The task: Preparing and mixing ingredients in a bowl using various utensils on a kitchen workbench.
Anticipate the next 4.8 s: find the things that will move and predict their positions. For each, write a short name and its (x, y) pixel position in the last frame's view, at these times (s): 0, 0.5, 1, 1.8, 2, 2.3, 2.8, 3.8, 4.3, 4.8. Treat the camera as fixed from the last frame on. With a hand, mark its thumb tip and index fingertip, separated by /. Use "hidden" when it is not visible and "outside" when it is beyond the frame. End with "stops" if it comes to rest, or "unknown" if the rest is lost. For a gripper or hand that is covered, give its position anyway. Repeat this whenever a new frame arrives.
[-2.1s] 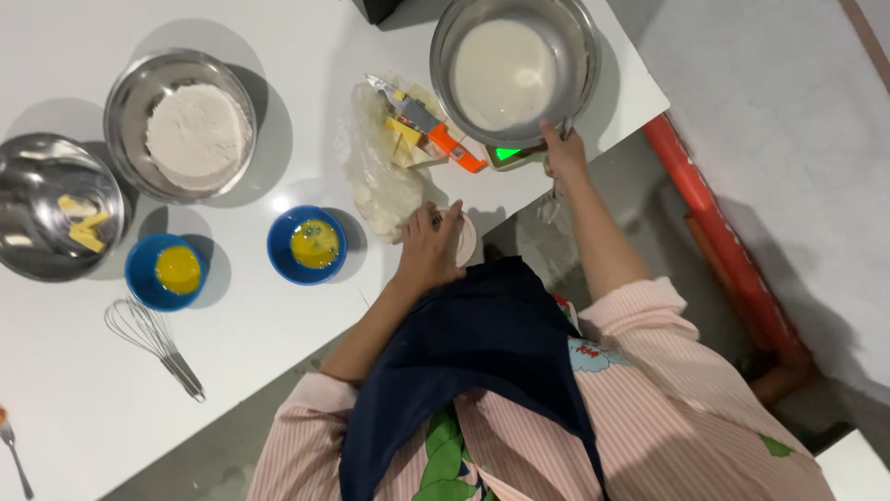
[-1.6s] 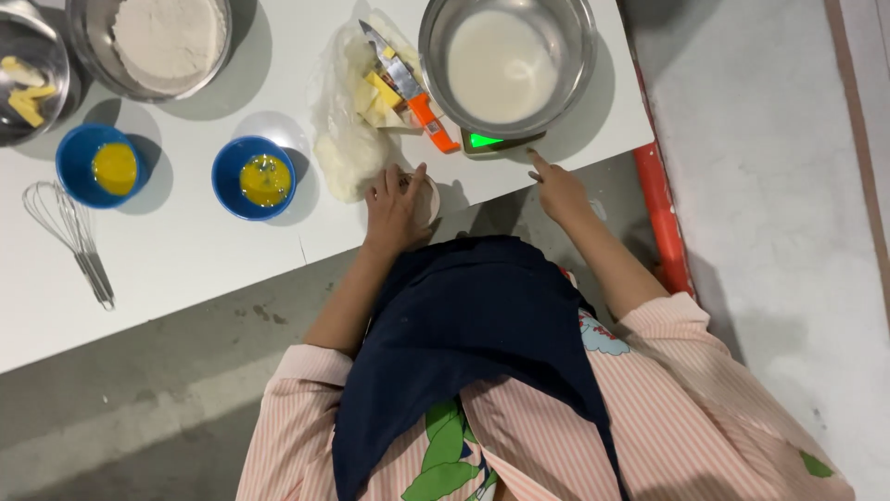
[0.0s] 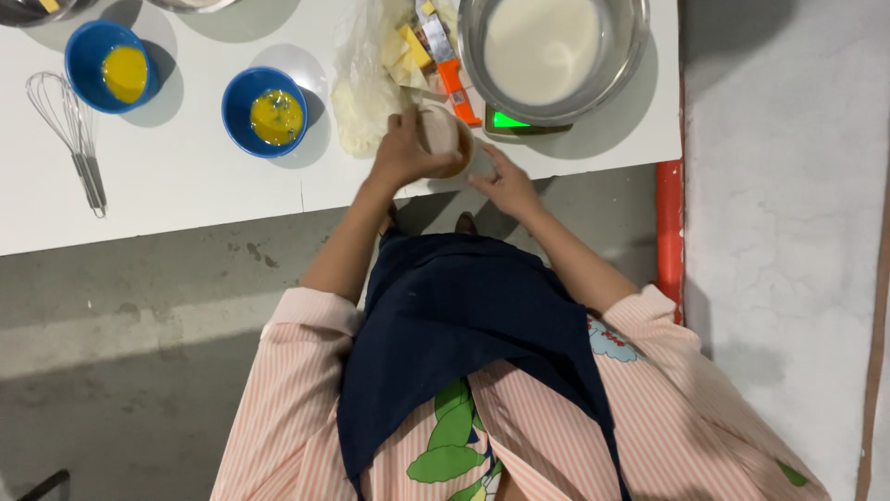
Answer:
round beige lid: (438, 135) (360, 178) (361, 180) (361, 179) (362, 176) (363, 174) (380, 178) (387, 175) (390, 169) (423, 174)
metal spoon: (475, 174) (446, 153) (410, 152) (424, 165) (432, 162) (452, 158) (483, 149) (607, 55) (481, 130) (458, 137)
left hand: (451, 165)/(411, 109) (351, 178)/(370, 165) (354, 176)/(372, 161) (358, 174)/(372, 161) (354, 173)/(372, 160) (350, 168)/(370, 156) (370, 170)/(389, 161) (375, 168)/(396, 161) (396, 169)/(388, 143) (429, 176)/(421, 150)
right hand: (471, 185)/(486, 147) (459, 136)/(461, 148) (412, 172)/(418, 161) (449, 151)/(437, 162) (462, 150)/(448, 161) (487, 146)/(469, 156) (518, 138)/(497, 147) (618, 85)/(614, 79) (503, 140)/(501, 135) (455, 147)/(459, 140)

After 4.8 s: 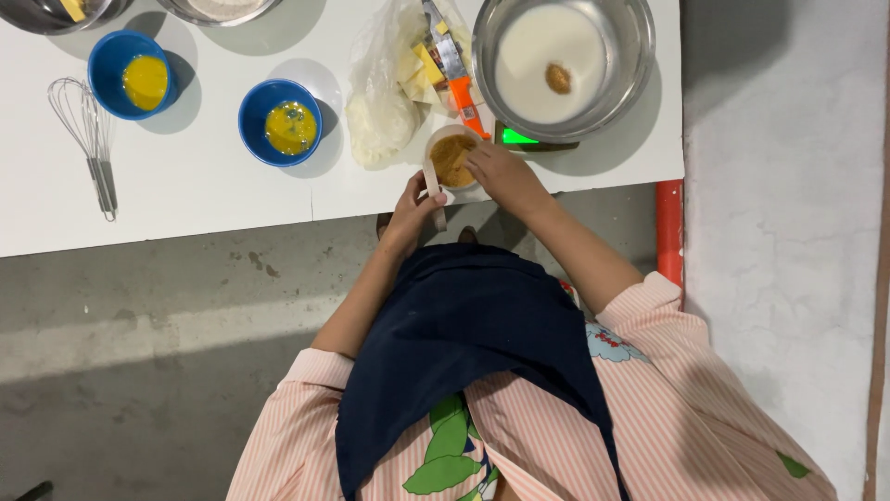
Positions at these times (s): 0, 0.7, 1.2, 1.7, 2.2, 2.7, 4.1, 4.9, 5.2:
round beige lid: (434, 193) (427, 193) (409, 193) (406, 196) (409, 191) (420, 192) (418, 198) stops
metal spoon: (469, 157) (490, 160) (506, 154) (596, 97) (679, 85) (681, 107) (485, 164) (617, 119) (642, 90)
left hand: (441, 196)/(430, 170) (433, 192)/(426, 169) (411, 190)/(409, 173) (406, 191)/(409, 178) (408, 188)/(410, 173) (422, 188)/(420, 172) (418, 193)/(420, 178) stops
right hand: (466, 168)/(469, 161) (523, 149)/(509, 158) (548, 141)/(532, 150) (632, 98)/(616, 101) (734, 102)/(708, 100) (741, 124)/(713, 123) (507, 153)/(497, 158) (646, 130)/(631, 129) (655, 128)/(645, 121)

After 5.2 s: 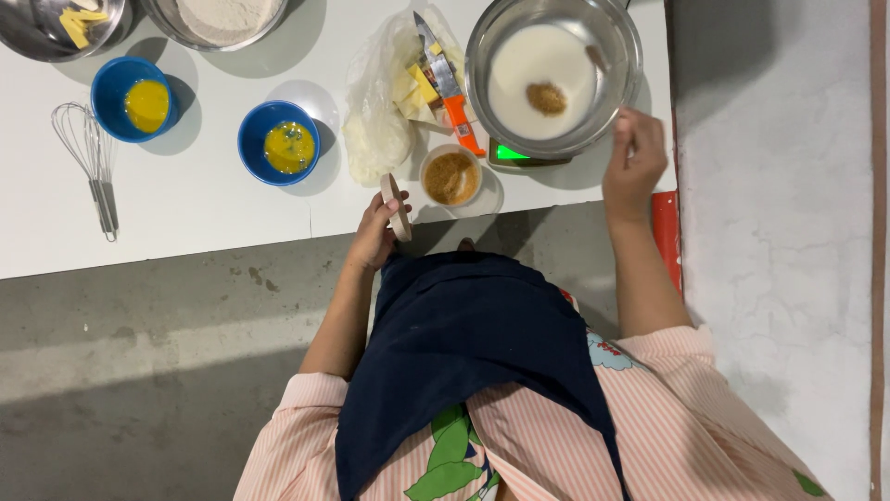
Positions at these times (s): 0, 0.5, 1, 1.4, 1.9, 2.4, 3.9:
round beige lid: (396, 207) (396, 207) (396, 207) (394, 207) (394, 208) (396, 207) (446, 182)
metal spoon: (608, 84) (609, 85) (488, 152) (462, 168) (497, 168) (578, 104) (636, 122)
left hand: (394, 202)/(398, 188) (395, 202)/(400, 188) (393, 202)/(398, 189) (391, 202)/(394, 188) (393, 202)/(398, 190) (396, 202)/(400, 189) (466, 213)/(460, 155)
right hand: (623, 121)/(615, 115) (634, 116)/(625, 107) (516, 160)/(510, 159) (471, 162)/(471, 164) (534, 154)/(520, 162) (603, 117)/(594, 114) (694, 127)/(670, 130)

